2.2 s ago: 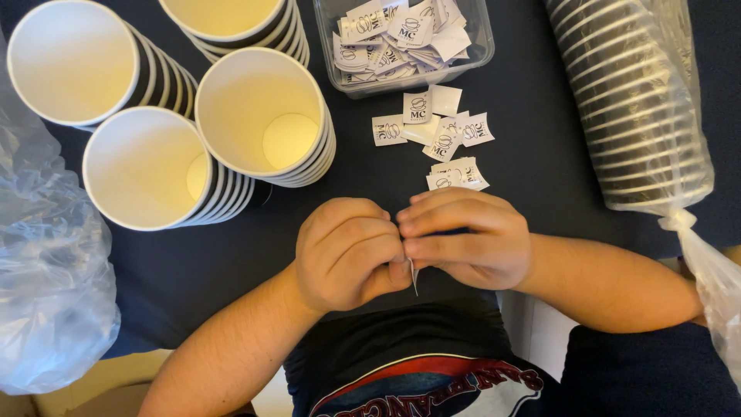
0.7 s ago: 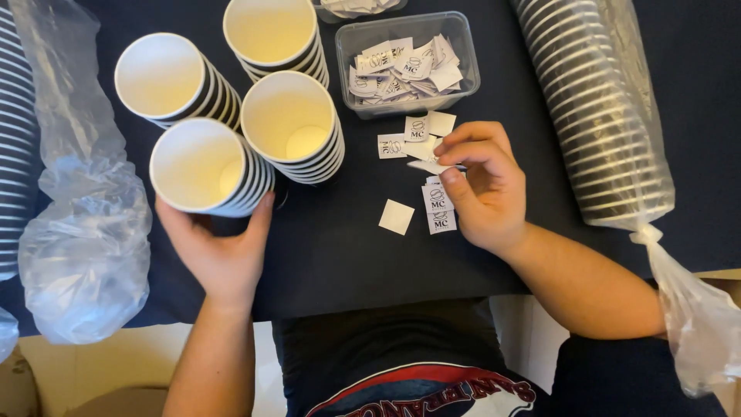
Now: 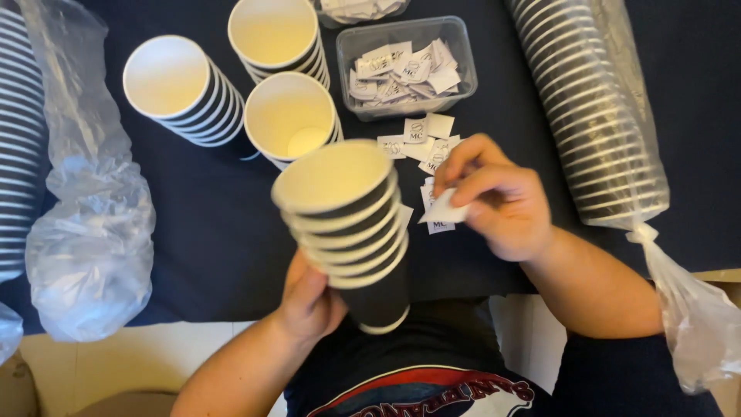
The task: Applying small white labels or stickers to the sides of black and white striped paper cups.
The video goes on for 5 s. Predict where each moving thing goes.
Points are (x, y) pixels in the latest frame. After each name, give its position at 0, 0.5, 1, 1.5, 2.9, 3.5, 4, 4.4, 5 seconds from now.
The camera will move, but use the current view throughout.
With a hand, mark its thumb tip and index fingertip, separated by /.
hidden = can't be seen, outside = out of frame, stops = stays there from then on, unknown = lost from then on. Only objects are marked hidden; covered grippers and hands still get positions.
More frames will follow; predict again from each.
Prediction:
short stack of black paper cups: (344, 220) (420, 132) (407, 135) (432, 113) (429, 107) (430, 105) (433, 109) (436, 121) (389, 199)
single black paper cup: (376, 297) (420, 213) (418, 212) (430, 198) (421, 188) (422, 181) (428, 189) (434, 201) (464, 210)
white MC logo sticker: (445, 208) (528, 188) (476, 220) (494, 207) (437, 197) (436, 191) (438, 195) (448, 208) (467, 233)
left hand: (317, 257)/(333, 209) (383, 147)/(440, 139) (387, 170)/(428, 160) (386, 159)/(419, 136) (394, 166)/(406, 126) (434, 189)/(423, 138) (431, 190)/(423, 134) (422, 210)/(403, 128) (423, 257)/(418, 182)
right hand: (465, 210)/(455, 202) (545, 185)/(530, 153) (485, 206)/(492, 198) (505, 192)/(510, 186) (440, 195)/(484, 169) (433, 187)/(482, 179) (462, 168)/(474, 166) (426, 236)/(449, 141) (412, 243)/(427, 152)

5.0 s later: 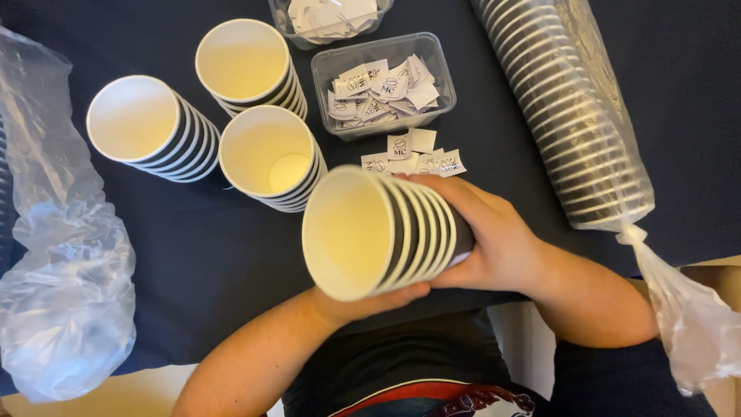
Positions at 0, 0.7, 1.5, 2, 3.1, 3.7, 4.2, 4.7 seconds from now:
short stack of black paper cups: (376, 233) (265, 328) (204, 396) (307, 365) (327, 352) (379, 235) (327, 159) (303, 145)
single black paper cup: (454, 235) (422, 219) (267, 249) stops
stack of black paper cups: (272, 159) (272, 159) (272, 159) (272, 159) (497, 60) (540, 47) (532, 46) (532, 46)
left hand: (417, 284)/(405, 208) (205, 338)/(191, 311) (277, 399)/(183, 340) (315, 351)/(298, 304) (347, 363)/(319, 293) (408, 265)/(336, 194) (371, 177)/(284, 145) (385, 192)/(260, 167)
right hand: (404, 272)/(412, 179) (411, 242)/(436, 182) (316, 292)/(307, 232) (280, 241)/(312, 114) (443, 95)/(521, 40) (496, 56)/(590, 9) (491, 57)/(595, 9) (489, 58)/(602, 13)

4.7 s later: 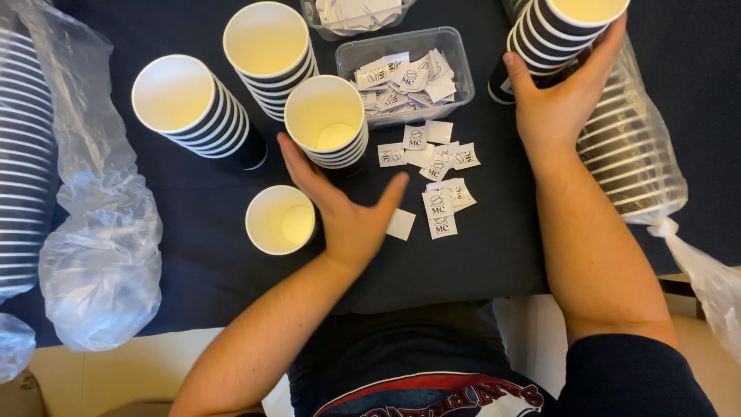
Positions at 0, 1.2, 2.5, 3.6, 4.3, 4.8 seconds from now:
short stack of black paper cups: (328, 125) (306, 142) (289, 153) stops
single black paper cup: (282, 220) (310, 235) (522, 112) stops
stack of black paper cups: (552, 41) (521, 64) stops
white MC logo sticker: (438, 204) (438, 204) (436, 199) (408, 206) (403, 218) (402, 230)
left hand: (402, 175)/(287, 143) (320, 175)/(277, 90) (399, 229)/(403, 197) (389, 195)/(389, 193) (385, 198)/(382, 194) (384, 202)/(386, 197)
right hand: (509, 52)/(623, 9) (317, 267)/(318, 203) (442, 217)/(442, 186) (397, 201)/(395, 192) (395, 221)/(396, 214) (395, 228)/(394, 222)

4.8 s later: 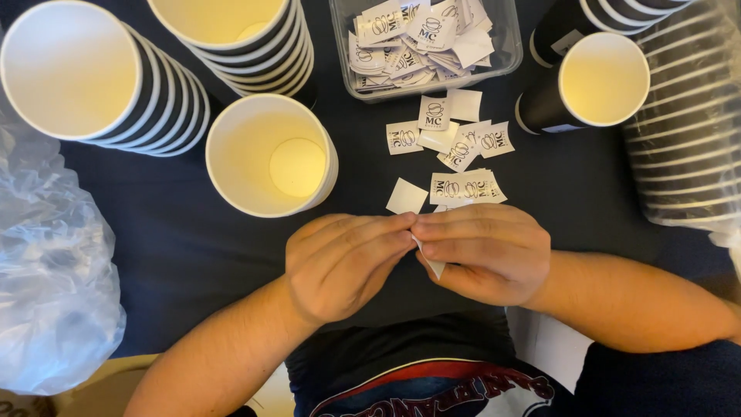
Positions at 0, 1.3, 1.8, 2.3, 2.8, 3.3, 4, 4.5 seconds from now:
white MC logo sticker: (430, 257) (445, 247) (442, 243) (446, 244) (447, 244) (447, 244) (444, 236) (438, 239)
left hand: (412, 234)/(416, 229) (419, 250)/(428, 246) (420, 251)/(424, 250) (422, 249)/(426, 253) (422, 250)/(428, 252) (424, 253)/(430, 254) (423, 253)/(426, 254) (415, 256)/(413, 254)
right hand: (420, 255)/(421, 252) (439, 250)/(437, 238) (431, 246)/(433, 232) (428, 251)/(431, 240) (430, 253)/(430, 242) (430, 255)/(426, 236) (428, 255)/(419, 223) (420, 246)/(427, 218)

